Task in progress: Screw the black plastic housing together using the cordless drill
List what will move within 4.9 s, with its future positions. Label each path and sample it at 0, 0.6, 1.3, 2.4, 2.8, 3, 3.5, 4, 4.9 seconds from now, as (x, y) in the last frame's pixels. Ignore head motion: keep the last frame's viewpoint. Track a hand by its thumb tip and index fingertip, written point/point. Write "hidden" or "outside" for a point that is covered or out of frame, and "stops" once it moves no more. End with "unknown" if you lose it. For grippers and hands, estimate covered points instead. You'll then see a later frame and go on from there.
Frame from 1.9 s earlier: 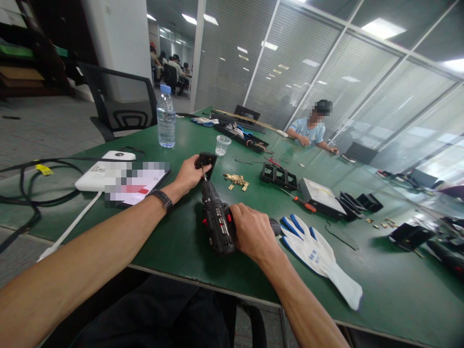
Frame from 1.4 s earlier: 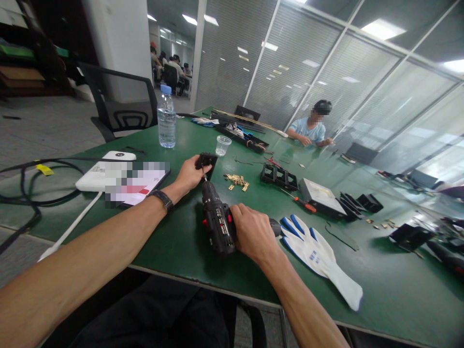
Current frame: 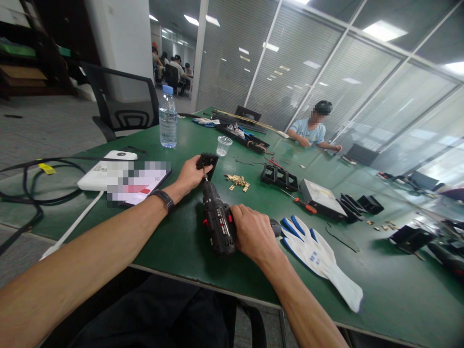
right hand: (237, 228)/(234, 219) (236, 229)/(234, 219) (239, 227)/(233, 217) (240, 217)/(235, 215) (246, 213)/(236, 211) (242, 216)/(235, 208) (237, 226)/(234, 210) stops

